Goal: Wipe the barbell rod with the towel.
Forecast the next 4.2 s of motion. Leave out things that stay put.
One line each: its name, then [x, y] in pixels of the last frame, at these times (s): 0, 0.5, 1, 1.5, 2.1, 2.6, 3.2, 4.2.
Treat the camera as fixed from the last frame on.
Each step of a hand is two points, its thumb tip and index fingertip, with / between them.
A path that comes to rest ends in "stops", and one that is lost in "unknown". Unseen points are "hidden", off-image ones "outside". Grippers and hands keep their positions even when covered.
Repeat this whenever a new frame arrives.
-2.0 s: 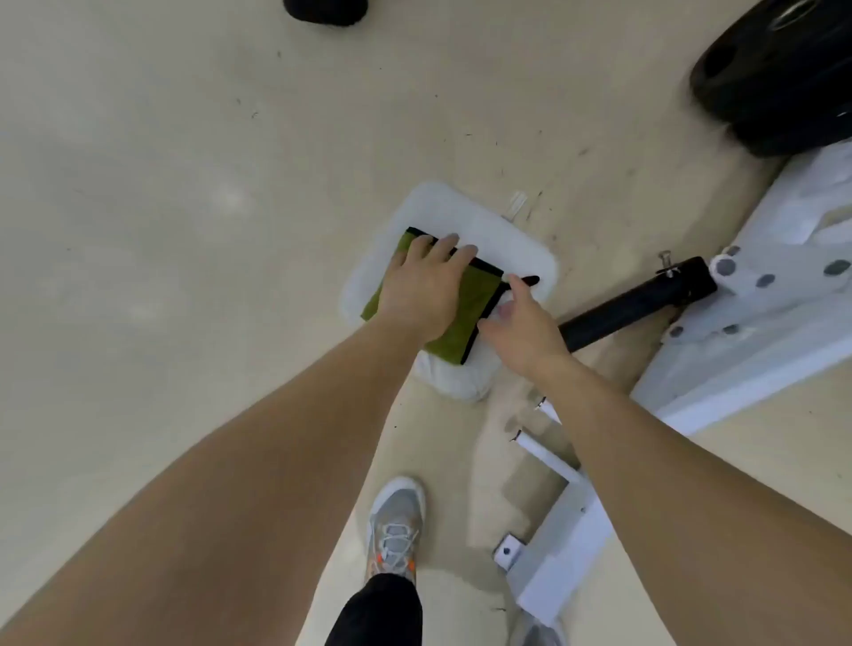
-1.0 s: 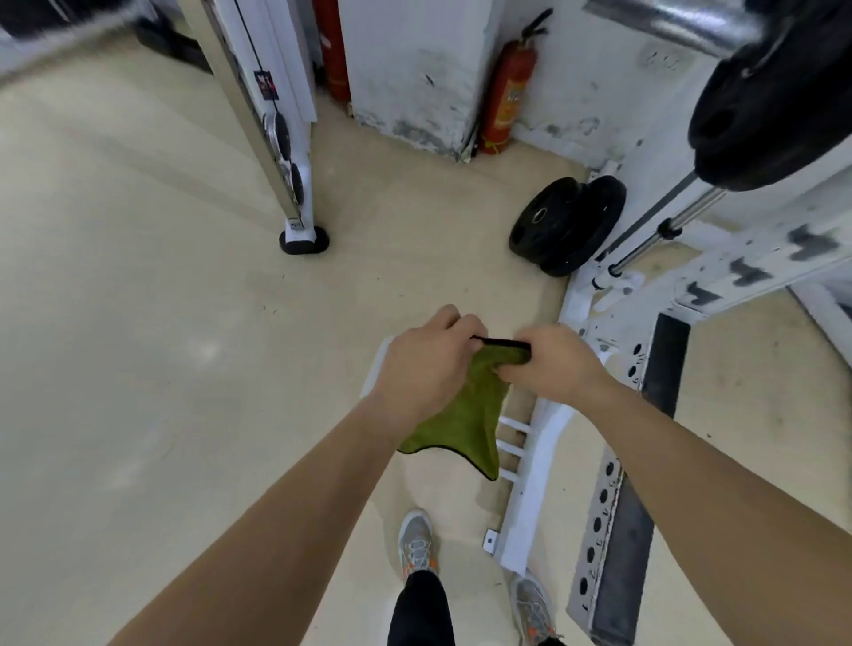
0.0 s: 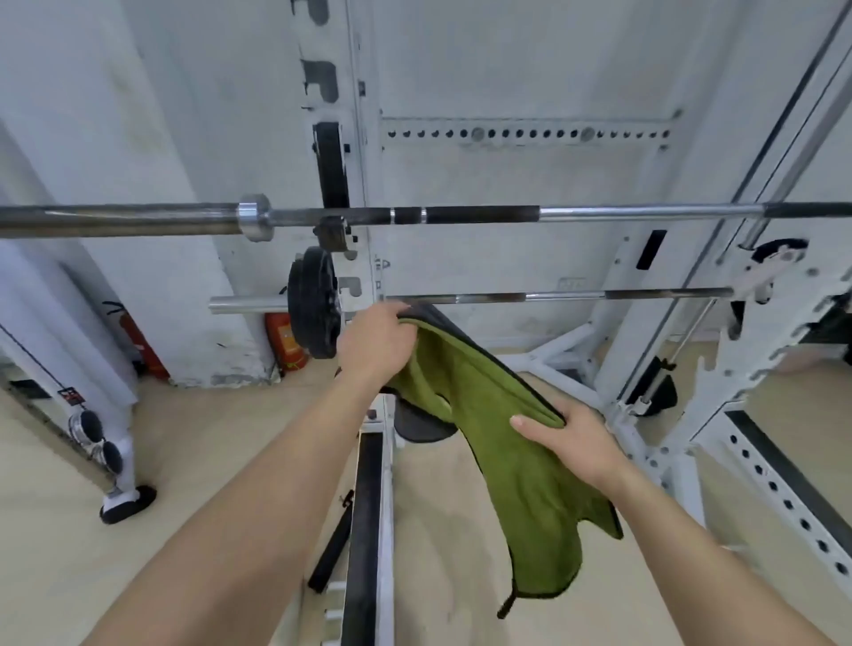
green and gray towel: [503, 446] [495, 254] [453, 242] [426, 225] [438, 229] [540, 232] [785, 224] [441, 229]
left hand: [402, 321]/[420, 316] [395, 140]/[386, 121] [446, 199]/[421, 220] [429, 230]/[404, 218] [431, 231]/[421, 220] [543, 223]/[524, 214] [761, 209]/[764, 210] [435, 230]/[421, 218]
right hand: [508, 427]/[514, 421] [565, 191]/[560, 206] [464, 236]/[469, 205] [443, 229]/[440, 209] [450, 221]/[450, 208] [562, 223]/[558, 212] [780, 229]/[784, 210] [451, 219]/[448, 207]

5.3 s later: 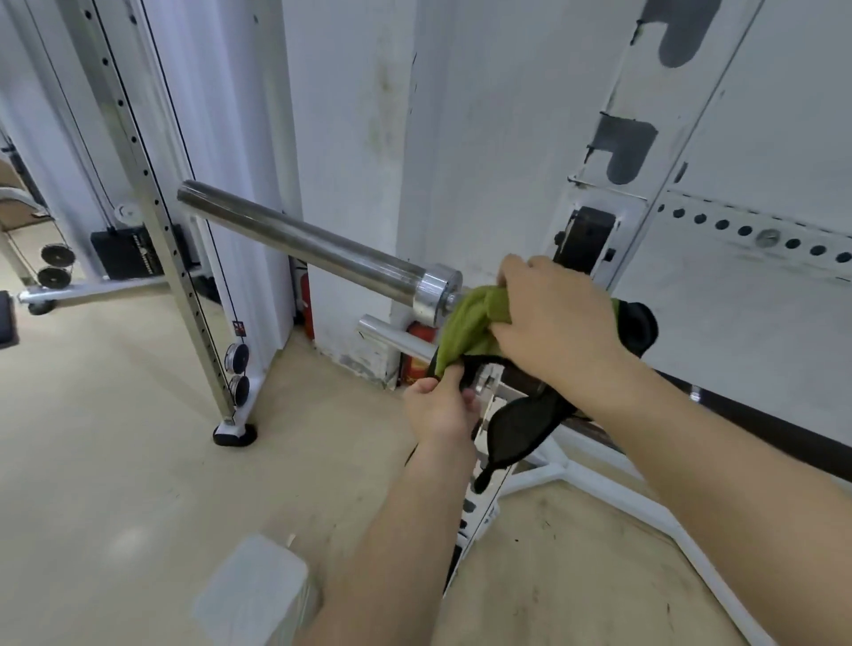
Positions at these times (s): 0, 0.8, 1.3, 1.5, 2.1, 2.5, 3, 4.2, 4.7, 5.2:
green and gray towel: [495, 340] [529, 358] [545, 392] [539, 378] [562, 340] [528, 367] outside outside outside outside
left hand: [459, 366]/[447, 377] [500, 343]/[512, 338] [493, 343]/[504, 332] [491, 340]/[499, 325] [474, 326]/[480, 316] [494, 327]/[478, 304] outside/[820, 117] outside outside outside
right hand: [498, 309]/[505, 282] [530, 310]/[541, 316] [503, 311]/[505, 318] [505, 310]/[500, 319] [480, 296]/[469, 304] [543, 303]/[535, 301] outside outside outside outside

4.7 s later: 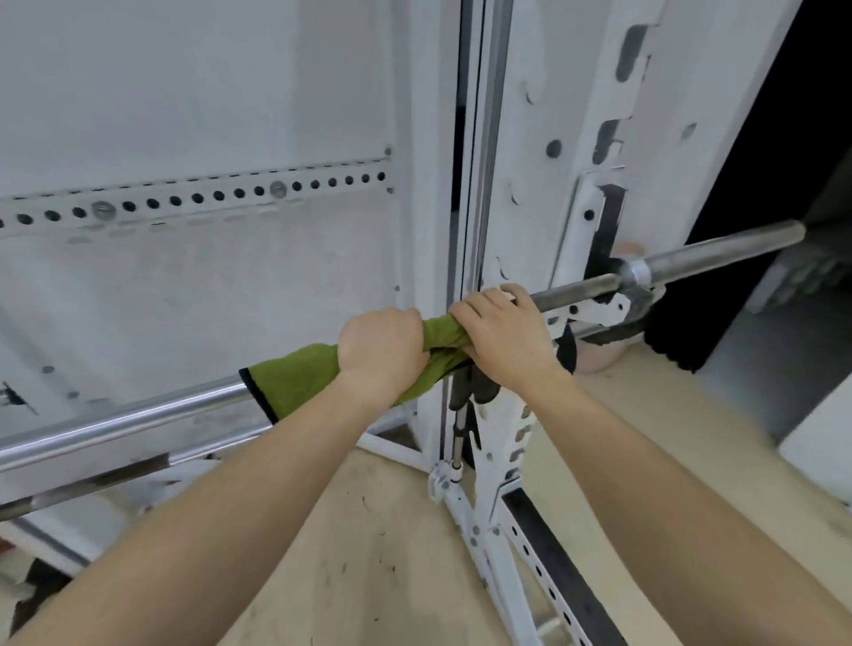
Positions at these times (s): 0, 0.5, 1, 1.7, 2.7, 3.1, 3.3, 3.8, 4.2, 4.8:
green and gray towel: [433, 349] [496, 343] [501, 339] [397, 370] [547, 322] [541, 327] [533, 336] [575, 380] [836, 489] outside
left hand: [419, 333]/[402, 336] [480, 312]/[476, 307] [492, 318]/[475, 305] [378, 346]/[365, 331] [552, 304]/[528, 292] [515, 328]/[529, 310] [520, 345]/[525, 342] [586, 351]/[570, 307] [794, 403]/[835, 399] outside/[850, 351]
right hand: [471, 334]/[464, 319] [511, 335]/[505, 316] [518, 311]/[517, 301] [410, 352]/[412, 342] [579, 310]/[565, 292] [585, 324]/[558, 304] [564, 366]/[544, 337] [602, 395]/[592, 361] [810, 416]/[802, 409] outside

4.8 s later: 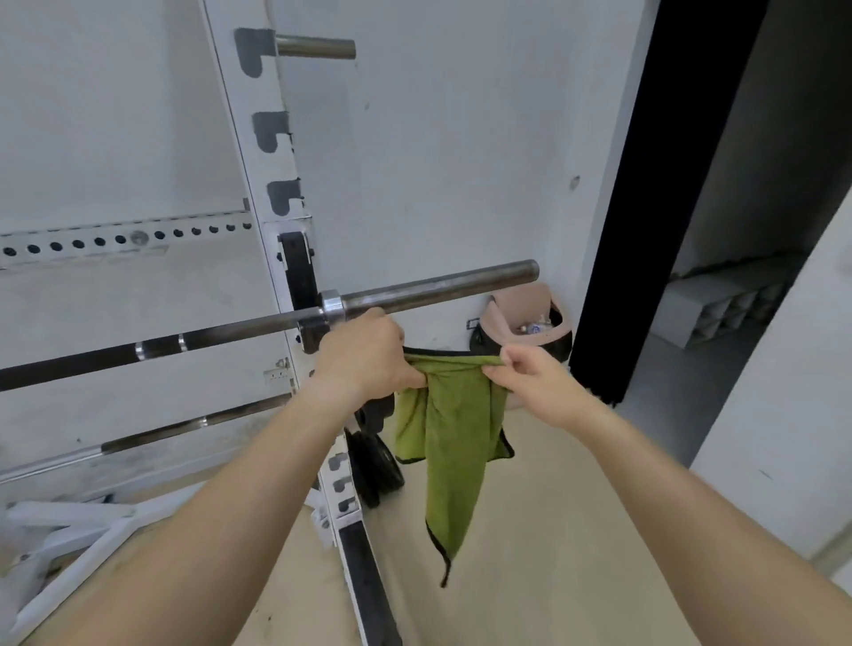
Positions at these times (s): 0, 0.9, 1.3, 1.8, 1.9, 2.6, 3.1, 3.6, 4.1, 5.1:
green and gray towel: [455, 426] [480, 278] [447, 302] [436, 302] [456, 298] [408, 322] [434, 314] [424, 321] [492, 290] [408, 313]
left hand: [422, 376]/[387, 365] [391, 218]/[372, 221] [422, 316]/[419, 280] [432, 311]/[408, 292] [454, 306]/[432, 288] [386, 314]/[376, 296] [389, 306]/[384, 295] [390, 308]/[383, 300] [495, 297]/[472, 284] [405, 312]/[383, 297]
right hand: [480, 369]/[517, 377] [515, 213]/[519, 220] [471, 301]/[464, 276] [458, 310]/[452, 280] [478, 306]/[473, 275] [402, 307]/[402, 292] [426, 310]/[425, 297] [416, 315]/[416, 301] [502, 292]/[503, 272] [415, 301]/[413, 292]

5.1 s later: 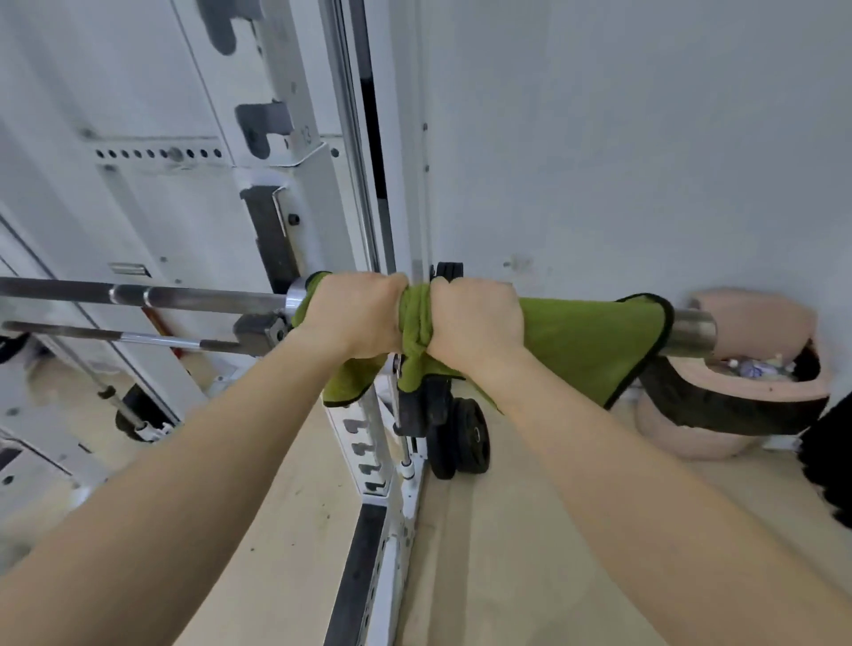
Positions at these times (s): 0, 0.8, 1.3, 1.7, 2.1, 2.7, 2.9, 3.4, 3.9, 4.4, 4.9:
green and gray towel: [423, 340] [645, 353] [664, 362] [658, 368] [573, 336] [453, 330] [557, 337] [476, 342] [443, 460] outside outside
left hand: [418, 335]/[395, 303] [632, 342]/[621, 314] [664, 356]/[638, 315] [663, 353]/[639, 313] [560, 342]/[543, 305] [433, 345]/[416, 305] [531, 348]/[518, 312] [434, 364]/[401, 279] [390, 427]/[381, 416] outside outside
right hand: [441, 323]/[443, 309] [653, 369]/[684, 300] [708, 379]/[714, 337] [694, 387]/[708, 333] [597, 349]/[613, 313] [481, 352]/[495, 305] [579, 353]/[607, 311] [487, 353]/[492, 302] [442, 470]/[441, 444] outside outside

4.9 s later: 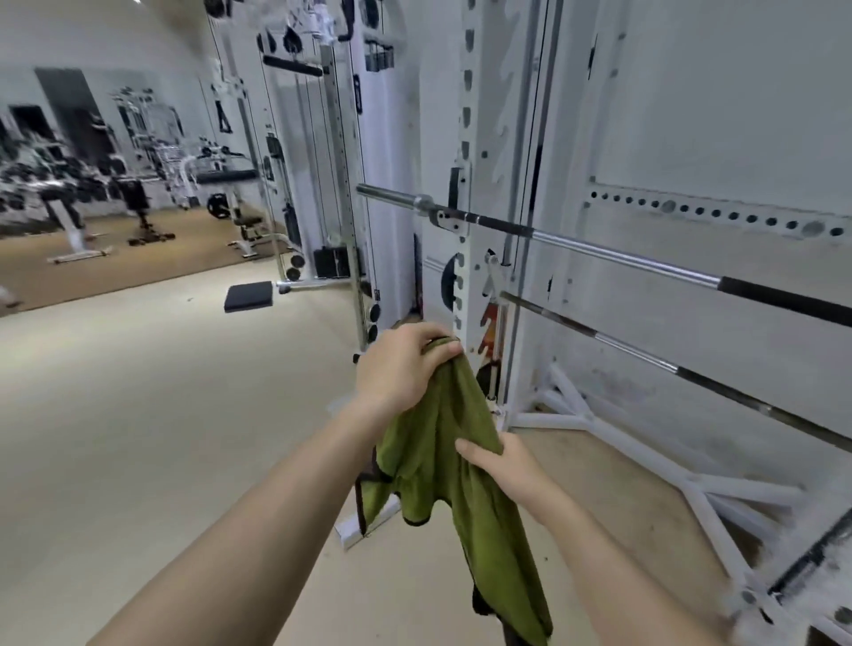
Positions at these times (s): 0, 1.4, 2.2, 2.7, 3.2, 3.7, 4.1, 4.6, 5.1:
green and gray towel: [446, 459] [328, 208] [384, 199] [372, 203] [383, 208] [385, 211] [379, 204] [387, 209] [390, 210]
left hand: [462, 337]/[459, 348] [299, 204]/[291, 217] [375, 188]/[382, 187] [375, 181]/[373, 193] [388, 186]/[384, 194] [394, 189]/[392, 198] [381, 183]/[384, 194] [395, 187]/[388, 197] [399, 189]/[389, 196]
right hand: [452, 443]/[456, 439] [364, 179]/[363, 183] [378, 206]/[399, 196] [372, 201]/[380, 193] [396, 210]/[407, 206] [392, 208]/[401, 203] [385, 202]/[384, 195] [396, 210]/[409, 206] [400, 210]/[412, 206]

